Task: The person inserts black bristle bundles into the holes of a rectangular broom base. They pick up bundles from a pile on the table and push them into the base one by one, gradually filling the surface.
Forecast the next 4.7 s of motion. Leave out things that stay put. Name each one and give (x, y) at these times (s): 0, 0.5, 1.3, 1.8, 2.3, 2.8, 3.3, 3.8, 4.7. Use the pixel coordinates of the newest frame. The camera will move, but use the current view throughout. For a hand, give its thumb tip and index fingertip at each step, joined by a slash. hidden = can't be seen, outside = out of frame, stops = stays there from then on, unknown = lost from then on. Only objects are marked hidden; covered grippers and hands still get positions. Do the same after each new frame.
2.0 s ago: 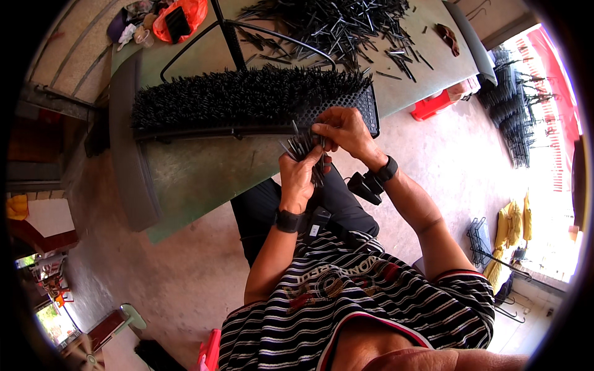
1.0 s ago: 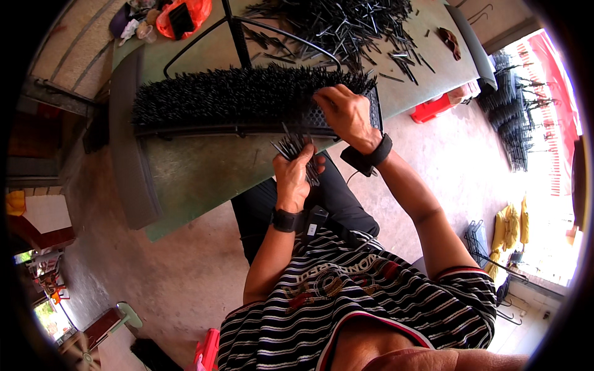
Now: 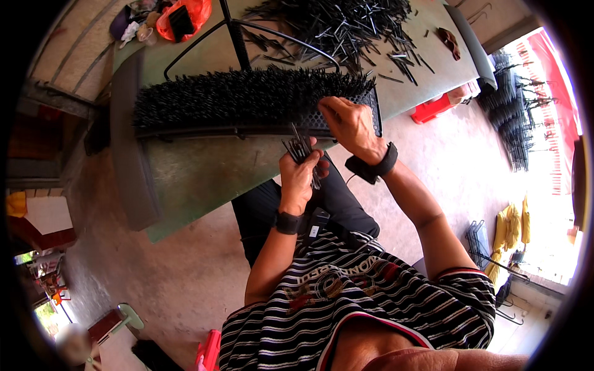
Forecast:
bunch of black bristles: (303, 154) (308, 148) (304, 150) (304, 151) (313, 157) (314, 152) (309, 152) (320, 180) (308, 149)
left hand: (318, 151)/(315, 142) (316, 144)/(319, 140) (315, 147)/(313, 140) (315, 148)/(312, 142) (327, 155)/(325, 150) (325, 155)/(325, 145) (323, 157)/(322, 142) (330, 173)/(332, 158) (313, 145)/(319, 146)
right hand: (324, 113)/(321, 107) (320, 129)/(318, 127) (341, 96)/(344, 89) (324, 107)/(322, 102) (317, 144)/(311, 137) (334, 105)/(332, 95) (326, 107)/(321, 97) (328, 176)/(306, 154) (309, 168)/(317, 170)

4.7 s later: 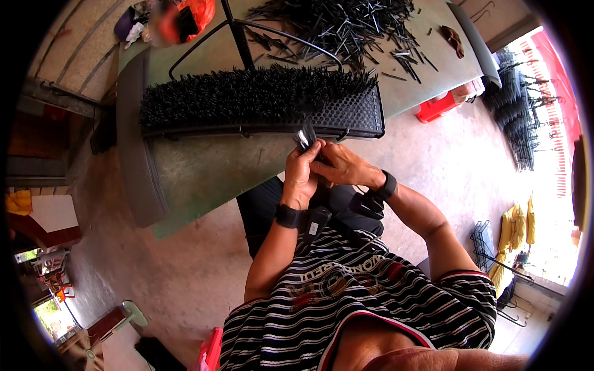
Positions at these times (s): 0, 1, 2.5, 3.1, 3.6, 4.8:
bunch of black bristles: (310, 147) (300, 157) (317, 150) (316, 150) (323, 142) (322, 146)
left hand: (315, 142)/(321, 144) (307, 146)/(310, 145) (327, 142)/(328, 135) (325, 146)/(327, 140) (334, 142)/(330, 130) (329, 142)/(328, 133)
right hand: (311, 166)/(319, 167) (324, 121)/(322, 125) (350, 132)/(349, 120) (343, 92)/(344, 85) (343, 112)/(341, 109) (367, 88)/(371, 80)

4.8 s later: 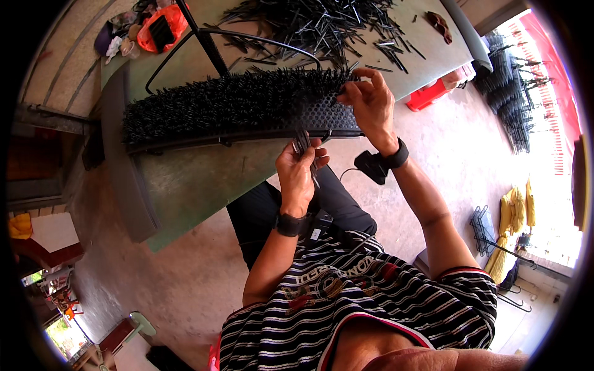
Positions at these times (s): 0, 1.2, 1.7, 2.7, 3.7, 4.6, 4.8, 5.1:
bunch of black bristles: (305, 149) (316, 151) (316, 153) (322, 150) (315, 147) (318, 147) (320, 145) (334, 139)
left hand: (313, 145)/(311, 136) (321, 141)/(324, 137) (320, 140)/(322, 137) (328, 143)/(330, 136) (322, 141)/(324, 134) (321, 141)/(322, 133) (321, 140)/(321, 132) (331, 136)/(335, 128)
right hand: (349, 85)/(353, 76) (330, 114)/(326, 115) (353, 91)/(355, 80) (335, 107)/(335, 112) (335, 108)/(340, 106) (350, 85)/(350, 78) (350, 99)/(345, 91) (354, 156)/(345, 149)

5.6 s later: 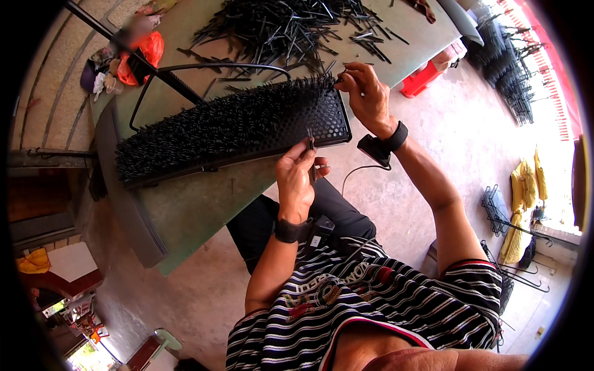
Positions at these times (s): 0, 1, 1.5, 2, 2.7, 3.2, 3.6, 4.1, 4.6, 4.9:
left hand: (312, 150)/(314, 140) (310, 149)/(310, 138) (317, 147)/(318, 133) (314, 144)/(307, 129) (348, 152)/(340, 131) (347, 152)/(349, 133) (323, 147)/(325, 129) (321, 151)/(325, 133) (312, 156)/(319, 141) (313, 160)/(320, 145)
right hand: (347, 76)/(348, 67) (331, 81)/(332, 77) (349, 74)/(350, 66) (332, 89)/(330, 83) (349, 76)/(355, 68) (344, 87)/(345, 79) (350, 141)/(353, 142) (348, 144)/(352, 147) (341, 154)/(350, 161) (354, 84)/(350, 54)

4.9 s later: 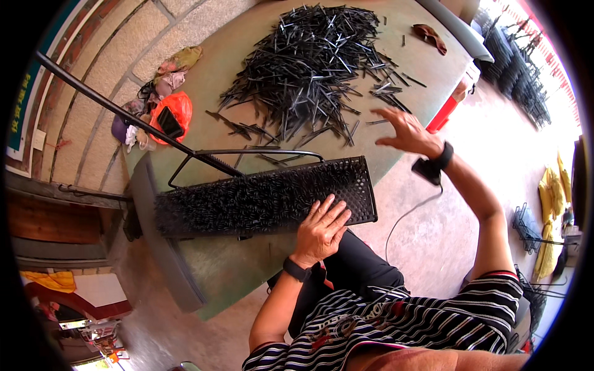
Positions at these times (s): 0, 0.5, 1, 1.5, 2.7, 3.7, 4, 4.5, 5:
handful of black bristles: hidden hidden hidden hidden (323, 110) (319, 106) (309, 84) (324, 75) (309, 74)
left hand: (344, 227)/(350, 213) (347, 229)/(352, 214) (348, 230)/(353, 214) (348, 229)/(352, 214) (348, 229)/(352, 213) (276, 213)/(274, 197) (269, 169)/(269, 156) (291, 139)/(291, 128) (327, 78)/(300, 74)
right hand: (379, 146)/(373, 115) (321, 136)/(288, 99) (300, 131)/(289, 122) (358, 101)/(343, 97) (343, 118)/(341, 103) (334, 108)/(327, 98) (320, 90)/(320, 78) (321, 80)/(327, 74) (315, 76)/(300, 66)

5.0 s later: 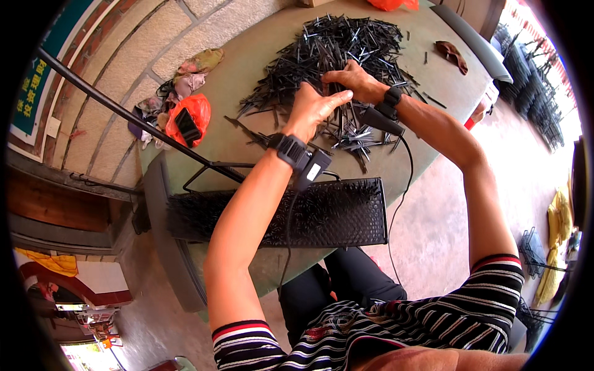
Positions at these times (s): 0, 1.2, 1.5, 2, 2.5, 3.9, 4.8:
handful of black bristles: (329, 91) (325, 95) (324, 97) (318, 95) (322, 102) (321, 108) (309, 87)
left hand: (347, 97)/(321, 89) (347, 102)/(342, 106) (338, 102)/(333, 105) (318, 84)/(321, 88) (312, 84)/(315, 88) (283, 85)/(285, 86) (316, 70)/(308, 68)
right hand: (335, 92)/(321, 81) (317, 57)/(314, 72) (332, 40)/(327, 52) (317, 72)/(319, 84) (305, 92)/(318, 98) (359, 115)/(360, 117) (356, 87)/(335, 101)

